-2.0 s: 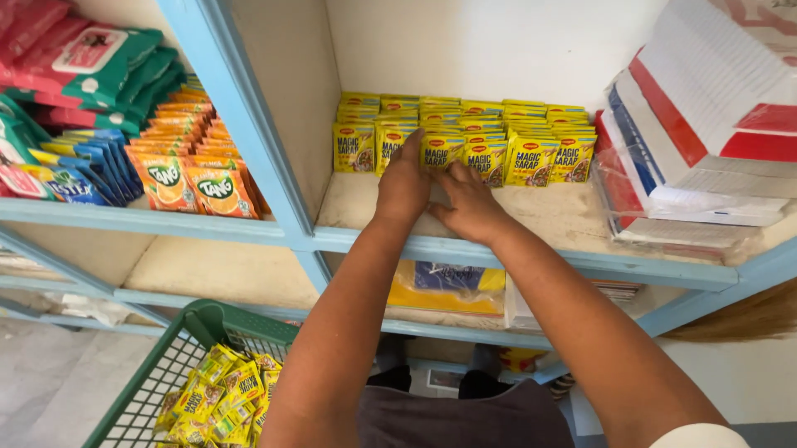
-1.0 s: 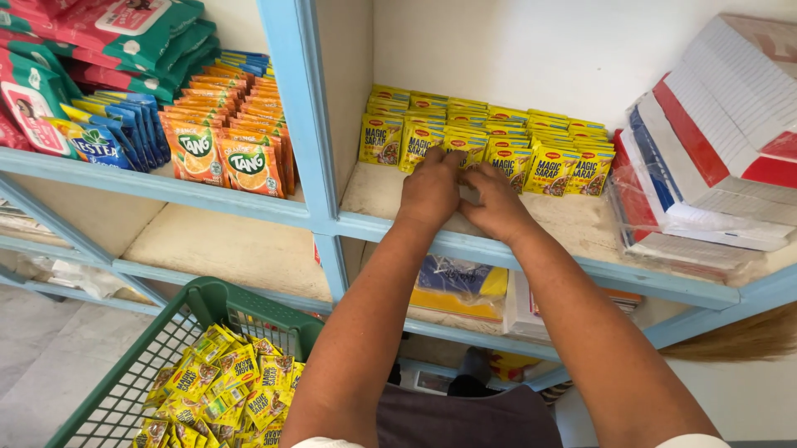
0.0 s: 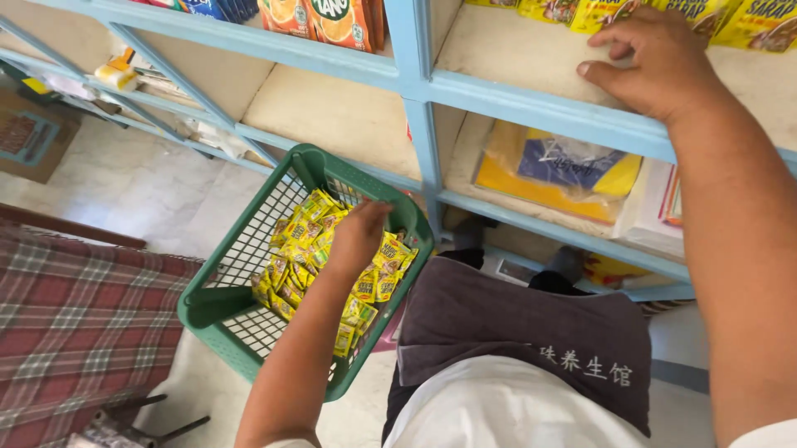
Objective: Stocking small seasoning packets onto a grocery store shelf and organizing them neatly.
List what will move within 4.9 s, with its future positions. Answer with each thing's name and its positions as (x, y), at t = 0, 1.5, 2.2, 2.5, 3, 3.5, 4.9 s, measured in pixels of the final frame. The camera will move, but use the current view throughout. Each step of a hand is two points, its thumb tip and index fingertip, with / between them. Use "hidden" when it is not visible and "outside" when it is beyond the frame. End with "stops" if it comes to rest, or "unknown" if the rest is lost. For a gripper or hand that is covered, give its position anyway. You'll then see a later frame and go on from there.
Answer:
yellow Magic Sarap seasoning packet: hidden (398, 245) (553, 111) (642, 35) outside outside (561, 11)
left hand: (383, 215)/(389, 207) (401, 265)/(391, 260) (512, 144)/(497, 134) (560, 107)/(560, 68) (580, 23)/outside (567, 52)/outside (451, 201)/(469, 181)
right hand: (586, 76)/(597, 45) (610, 62)/(625, 37) (582, 130)/(580, 93) (649, 51)/(662, 58) outside outside (576, 18)/(575, 13)

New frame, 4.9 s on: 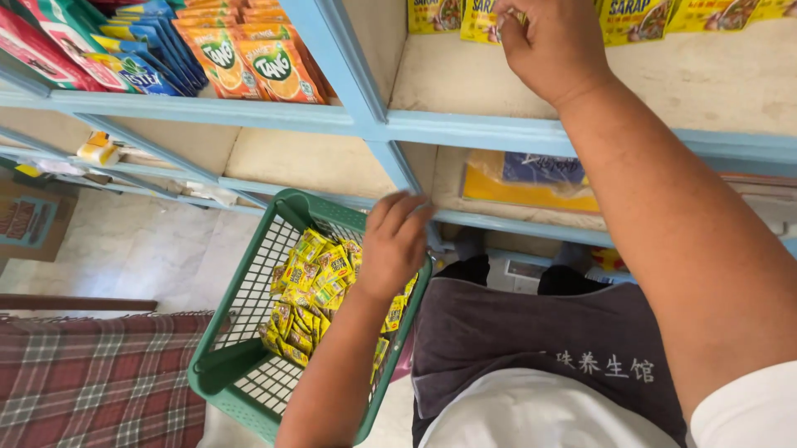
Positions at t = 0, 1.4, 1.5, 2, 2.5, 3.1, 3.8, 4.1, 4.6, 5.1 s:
yellow Magic Sarap seasoning packet: (483, 20) (485, 10) (485, 9) (486, 1) (487, 5) (485, 10) outside stops
yellow Magic Sarap seasoning packet: hidden hidden hidden hidden hidden hidden (429, 213) (514, 102) outside outside
left hand: (418, 228)/(430, 207) (393, 296)/(388, 270) (390, 292)/(388, 274) (390, 288)/(373, 267) (392, 290)/(377, 274) (389, 294)/(373, 277) (414, 221)/(414, 200) (508, 115)/(517, 83) (575, 57)/outside (616, 42)/outside
right hand: (506, 20)/(504, 15) (506, 18)/(504, 7) (507, 18)/(503, 12) (509, 11)/(506, 3) (507, 15)/(506, 9) (506, 20)/(506, 15) (482, 152)/(474, 122) (539, 111)/(544, 90) outside outside

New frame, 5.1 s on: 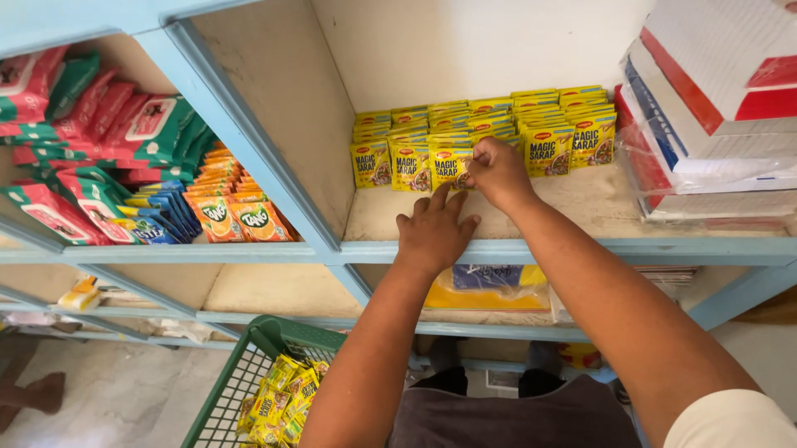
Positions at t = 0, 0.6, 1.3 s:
yellow Magic Sarap seasoning packet: (452, 168) (449, 161) (453, 185)
left hand: (476, 220)/(461, 192) (475, 220)/(458, 185) (404, 344)/(411, 318)
right hand: (468, 164)/(473, 161) (465, 185)/(456, 177) (470, 205)/(467, 203)

